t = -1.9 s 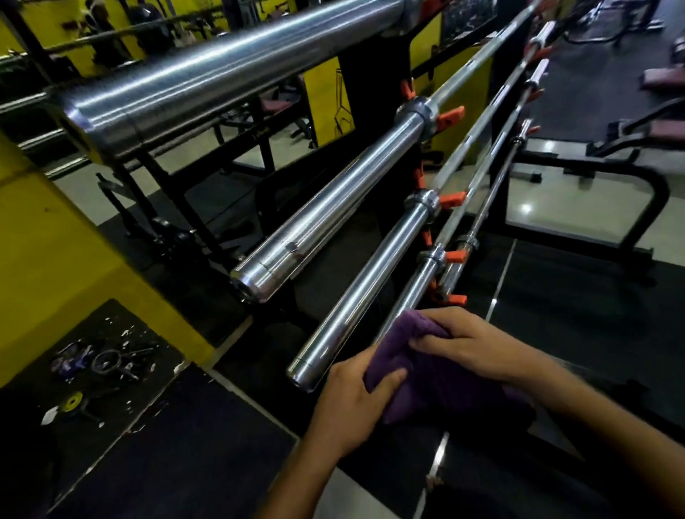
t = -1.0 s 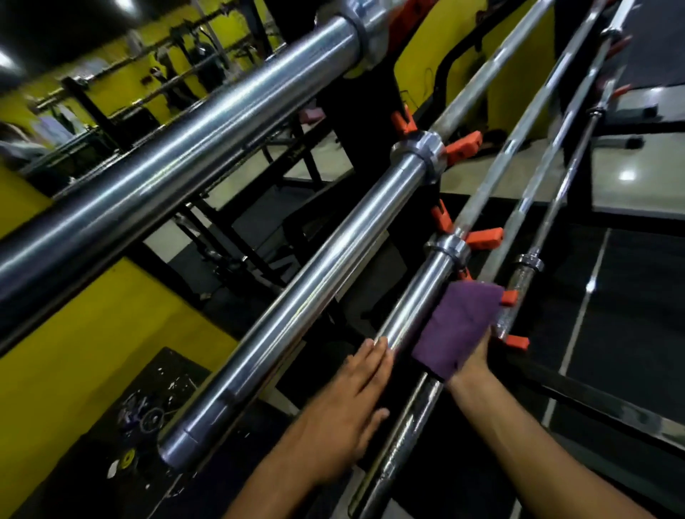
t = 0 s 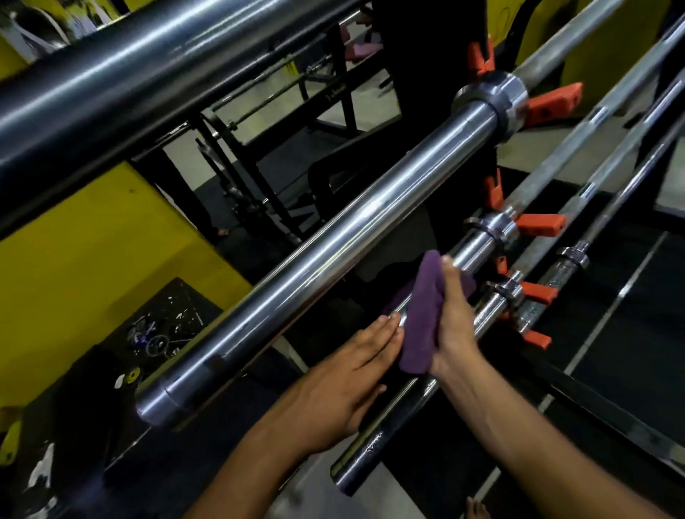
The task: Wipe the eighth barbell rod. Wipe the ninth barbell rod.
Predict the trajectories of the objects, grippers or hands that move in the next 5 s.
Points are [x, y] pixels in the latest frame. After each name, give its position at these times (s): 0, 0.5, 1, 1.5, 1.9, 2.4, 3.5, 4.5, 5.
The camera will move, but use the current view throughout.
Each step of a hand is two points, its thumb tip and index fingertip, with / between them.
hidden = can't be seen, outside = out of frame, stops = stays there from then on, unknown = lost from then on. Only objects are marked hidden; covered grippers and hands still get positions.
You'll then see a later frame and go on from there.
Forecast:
purple cleaning cloth: [425, 310] [445, 303] [413, 324] [405, 335] [389, 350] [274, 481] outside hidden hidden
left hand: [381, 381]/[398, 326] [381, 382]/[390, 326] [298, 468]/[306, 411] [291, 474]/[301, 418] [260, 504]/[286, 452] [217, 409]/[241, 308] [244, 342]/[274, 274] outside outside
right hand: [441, 254]/[416, 271] [474, 249]/[440, 267] [425, 281]/[401, 299] [410, 297]/[396, 312] [390, 302]/[393, 308] [276, 422]/[280, 422] [248, 482]/[262, 464] unknown

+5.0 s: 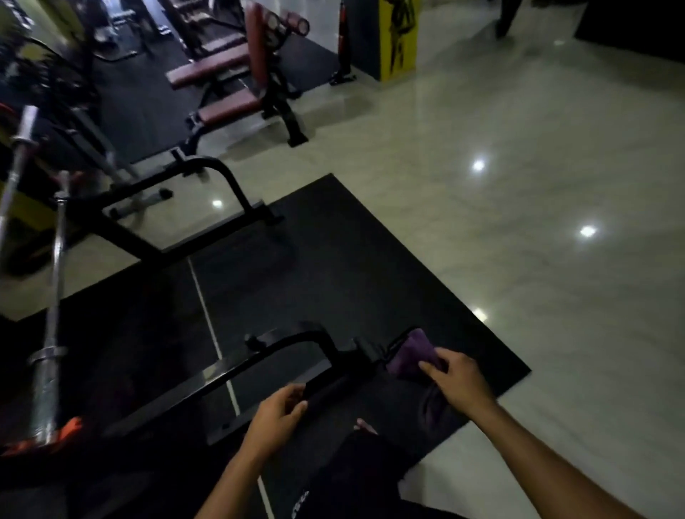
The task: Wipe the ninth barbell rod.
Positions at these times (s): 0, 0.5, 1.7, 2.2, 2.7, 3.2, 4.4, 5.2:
purple cleaning cloth: [417, 364] [432, 255] [273, 132] [215, 112] [154, 103] [85, 105] [31, 115] [30, 117]
left hand: [308, 404]/[308, 388] [348, 303]/[348, 297] [268, 137]/[268, 136] [205, 123]/[202, 120] [134, 102]/[134, 95] [50, 120]/[42, 114] outside outside
right hand: [421, 361]/[426, 365] [436, 250]/[441, 256] [280, 126]/[275, 120] [206, 95]/[209, 99] [166, 108]/[155, 115] [77, 94]/[94, 114] [18, 113]/[16, 115] [21, 117]/[16, 114]

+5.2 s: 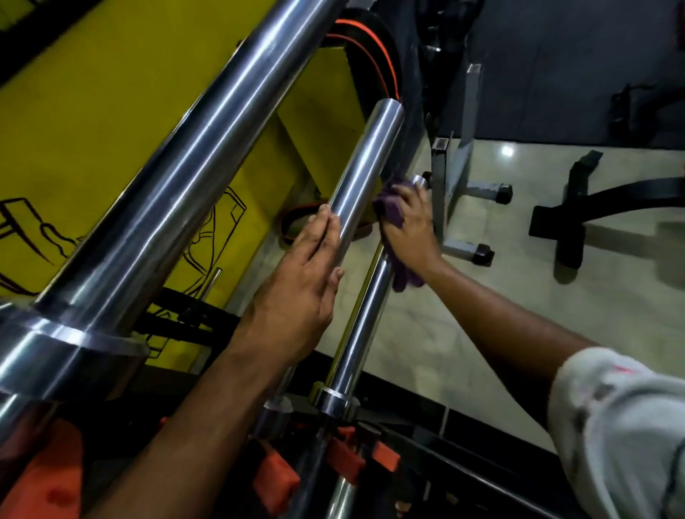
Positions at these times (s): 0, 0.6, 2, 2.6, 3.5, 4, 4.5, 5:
purple cleaning cloth: [398, 230] [398, 225] [382, 288] [373, 309] [352, 373] [498, 383] [471, 289] [484, 317]
left hand: [341, 264]/[340, 208] [341, 263]/[336, 205] [341, 264]/[334, 205] [339, 264]/[330, 207] [338, 264]/[333, 209] [477, 384]/[458, 309] [486, 325]/[474, 325] [397, 221]/[383, 145]
right hand: [383, 227]/[379, 205] [380, 236]/[377, 217] [360, 296]/[356, 272] [352, 314]/[351, 295] [338, 400]/[310, 382] [479, 314]/[456, 320] [511, 328]/[476, 329] [498, 295]/[481, 299]

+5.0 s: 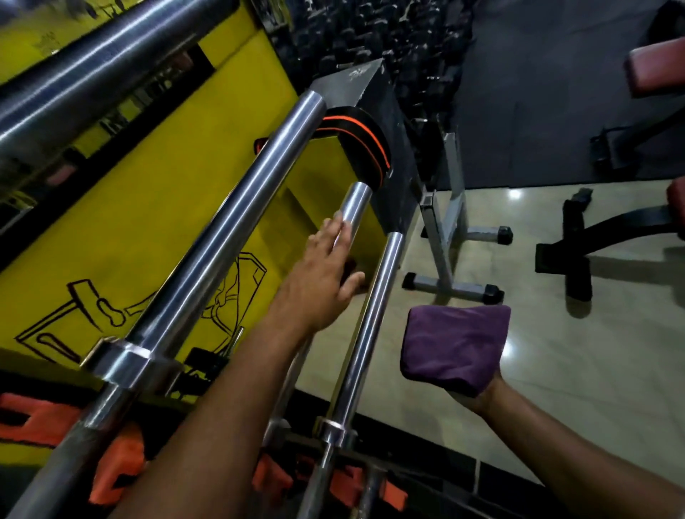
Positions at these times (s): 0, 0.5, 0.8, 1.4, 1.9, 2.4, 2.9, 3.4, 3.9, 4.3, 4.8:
purple cleaning cloth: [454, 346] [402, 252] [388, 263] [388, 266] [396, 316] [358, 371] [375, 316] [366, 340] [358, 388] [367, 417] [325, 433]
left hand: [360, 272]/[344, 219] [341, 271]/[338, 226] [341, 272]/[337, 225] [345, 270]/[337, 225] [344, 271]/[335, 228] [341, 267]/[332, 224] [342, 269]/[335, 227] [342, 269]/[335, 227] [342, 268]/[334, 227] [337, 283]/[334, 240] outside/[306, 504]
right hand: [463, 325]/[449, 330] [410, 228]/[387, 241] [379, 252]/[376, 262] [376, 254]/[376, 261] [392, 286]/[380, 295] [345, 345]/[344, 351] [360, 298]/[367, 305] [356, 319]/[359, 323] [344, 362]/[343, 369] [349, 409]/[362, 391] [313, 459]/[316, 419]

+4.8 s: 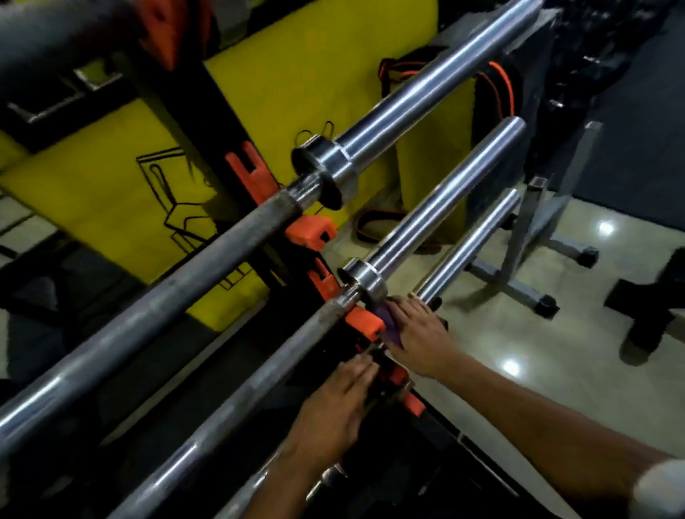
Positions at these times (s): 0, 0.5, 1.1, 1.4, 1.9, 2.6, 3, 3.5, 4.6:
purple cleaning cloth: [394, 323] [407, 335] [447, 328] [418, 348] [419, 352] [416, 379] [420, 413] [361, 467] [342, 403]
left hand: [360, 395]/[369, 362] [343, 407]/[342, 372] [339, 405]/[341, 367] [341, 407]/[345, 370] [338, 404]/[342, 368] [343, 405]/[344, 369] [419, 465]/[398, 425] [340, 494]/[339, 487] outside/[249, 488]
right hand: [380, 336]/[387, 311] [373, 325]/[378, 310] [445, 307]/[446, 304] [427, 318]/[403, 329] [410, 356]/[413, 337] [390, 371]/[391, 364] [418, 391]/[419, 371] [375, 456]/[393, 370] [315, 428]/[315, 388]

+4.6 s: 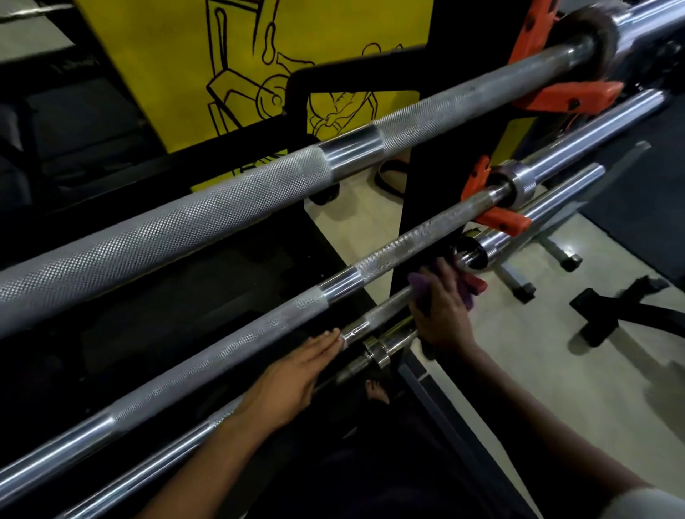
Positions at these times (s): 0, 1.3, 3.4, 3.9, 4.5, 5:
purple cleaning cloth: [433, 292] [437, 292] hidden hidden [393, 327] [357, 335]
left hand: [312, 375]/[341, 338] [313, 371]/[336, 340] [302, 384]/[336, 353] [299, 377]/[332, 347] [307, 384]/[305, 343] [302, 386]/[284, 356]
right hand: [400, 307]/[408, 275] [434, 275]/[429, 269] unknown

